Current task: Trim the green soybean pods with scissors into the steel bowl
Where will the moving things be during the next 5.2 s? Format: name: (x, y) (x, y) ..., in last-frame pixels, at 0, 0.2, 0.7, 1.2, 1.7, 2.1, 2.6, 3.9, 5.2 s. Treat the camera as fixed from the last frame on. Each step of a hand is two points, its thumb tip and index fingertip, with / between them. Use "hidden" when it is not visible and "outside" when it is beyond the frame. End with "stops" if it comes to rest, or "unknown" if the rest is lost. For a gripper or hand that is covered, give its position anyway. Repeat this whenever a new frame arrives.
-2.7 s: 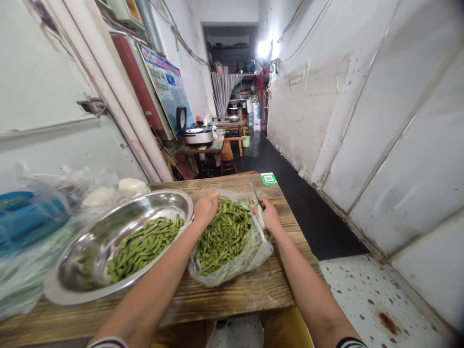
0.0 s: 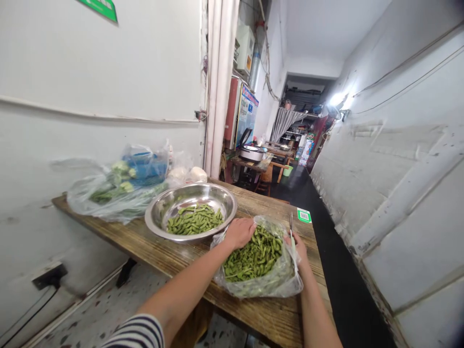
scissors with pale green handles: hidden hidden (297, 233) (287, 233) (277, 258) (270, 293) (281, 249) (274, 267) (284, 265)
clear plastic bag of soybean pods: (258, 257) (258, 259) (258, 254) (256, 254) (262, 241) stops
green soybean pod: hidden hidden hidden hidden hidden (253, 251) (258, 234) (255, 246) hidden
left hand: (256, 225)/(254, 228) (256, 225)/(254, 229) (253, 205)/(253, 207) (255, 215)/(256, 212) (253, 231)/(258, 230) (256, 249)/(256, 248) (260, 230)/(258, 230) (261, 248)/(260, 246) (252, 232)/(253, 229)

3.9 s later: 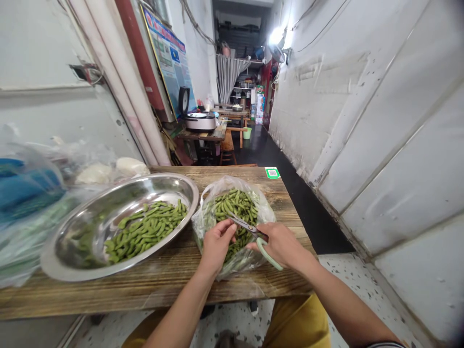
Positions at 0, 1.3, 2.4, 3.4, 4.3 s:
scissors with pale green handles: (257, 236) (265, 229) (264, 226) (264, 231) (262, 232)
green soybean pod: hidden (221, 209) (238, 220) (232, 222) (234, 226)
left hand: (238, 225)/(238, 222) (224, 211)/(226, 207) (243, 216)/(241, 227) (238, 219)/(234, 221) (241, 224)/(237, 224)
right hand: (248, 244)/(259, 239) (259, 238)/(267, 234) (256, 236)/(266, 229) (257, 244)/(265, 235) (253, 243)/(263, 239)

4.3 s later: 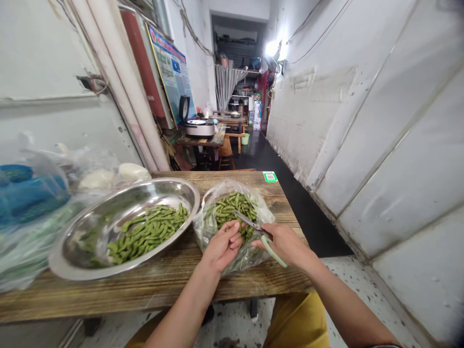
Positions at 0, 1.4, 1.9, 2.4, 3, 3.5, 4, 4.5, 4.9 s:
green soybean pod: hidden hidden (239, 228) (237, 223) (235, 228) (225, 222) (228, 226) hidden hidden
left hand: (240, 225)/(236, 224) (249, 222)/(249, 223) (241, 229)/(243, 229) (244, 219)/(246, 223) (240, 226)/(243, 232) (236, 220)/(233, 221) (237, 221)/(232, 224) (166, 205)/(155, 198) (242, 232)/(237, 232)
right hand: (252, 242)/(261, 238) (261, 235)/(267, 232) (261, 237)/(267, 231) (259, 239)/(267, 235) (254, 243)/(262, 241) (253, 245)/(258, 230) (247, 243)/(255, 239) (257, 238)/(264, 235) (257, 240)/(263, 235)

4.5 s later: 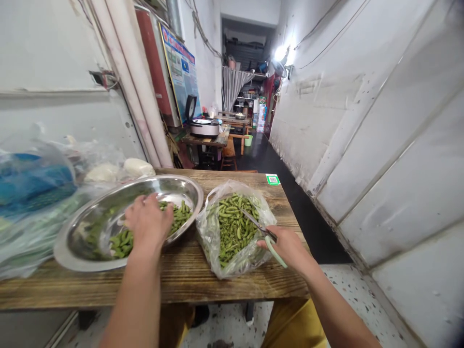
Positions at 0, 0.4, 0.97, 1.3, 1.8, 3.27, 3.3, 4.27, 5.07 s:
scissors with pale green handles: (265, 233) (264, 235) (260, 238) (259, 241) (260, 237) (261, 242) (261, 242) (269, 239) (266, 235)
green soybean pod: hidden hidden hidden hidden hidden hidden hidden (224, 210) (232, 220)
left hand: (171, 202)/(160, 194) (243, 234)/(238, 233) (241, 228)/(240, 231) (243, 230)/(243, 233) (235, 228)/(234, 231) (238, 233)/(240, 229) (238, 233)/(240, 229) (229, 215)/(230, 213) (238, 220)/(241, 217)
right hand: (259, 240)/(266, 238) (259, 242)/(265, 238) (252, 249)/(258, 239) (252, 249)/(258, 247) (254, 247)/(260, 241) (255, 255)/(263, 250) (255, 255)/(263, 251) (262, 248)/(270, 248) (258, 245)/(266, 242)

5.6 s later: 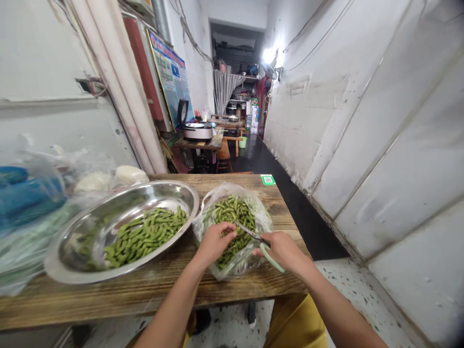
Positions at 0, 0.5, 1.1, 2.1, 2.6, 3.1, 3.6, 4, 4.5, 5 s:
green soybean pod: (228, 231) (231, 223) (232, 226) (214, 228) hidden hidden hidden hidden hidden hidden
green soybean pod: hidden hidden hidden hidden (223, 224) (228, 233) (229, 230) (224, 229) (174, 218) hidden
left hand: (236, 233)/(237, 231) (233, 221)/(227, 225) (234, 226)/(234, 221) (220, 220)/(221, 219) (231, 222)/(230, 225) (237, 232)/(237, 236) (233, 224)/(229, 227) (235, 227)/(230, 229) (185, 210)/(183, 209) (228, 213)/(233, 214)
right hand: (253, 250)/(262, 248) (254, 247)/(258, 236) (253, 247)/(259, 240) (258, 244)/(266, 242) (257, 249)/(266, 245) (252, 253)/(262, 251) (253, 252)/(263, 249) (252, 255)/(261, 248) (259, 251)/(266, 246) (259, 245)/(266, 239)

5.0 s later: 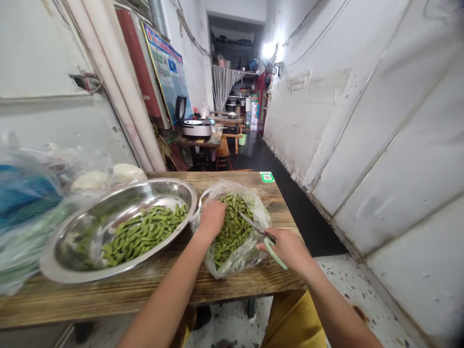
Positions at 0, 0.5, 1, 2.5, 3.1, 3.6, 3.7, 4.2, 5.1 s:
scissors with pale green handles: (264, 234) (258, 233) (256, 239) (263, 235) (257, 235) (254, 238) (254, 239) stops
green soybean pod: hidden (228, 219) (227, 228) hidden hidden hidden hidden hidden hidden
green soybean pod: hidden hidden hidden hidden (229, 223) (230, 230) (230, 230) (223, 221) (220, 228)
left hand: (227, 211)/(231, 212) (235, 221)/(234, 216) (237, 228)/(229, 229) (230, 213)/(237, 215) (237, 225)/(234, 224) (238, 229)/(236, 232) (238, 230)/(236, 233) (226, 218)/(223, 223) (217, 220)/(214, 226)
right hand: (258, 243)/(264, 237) (250, 242)/(257, 236) (248, 247)/(257, 245) (256, 243)/(263, 238) (249, 245)/(256, 238) (246, 253)/(255, 240) (247, 250)/(256, 245) (245, 255)/(252, 238) (247, 253)/(257, 249)

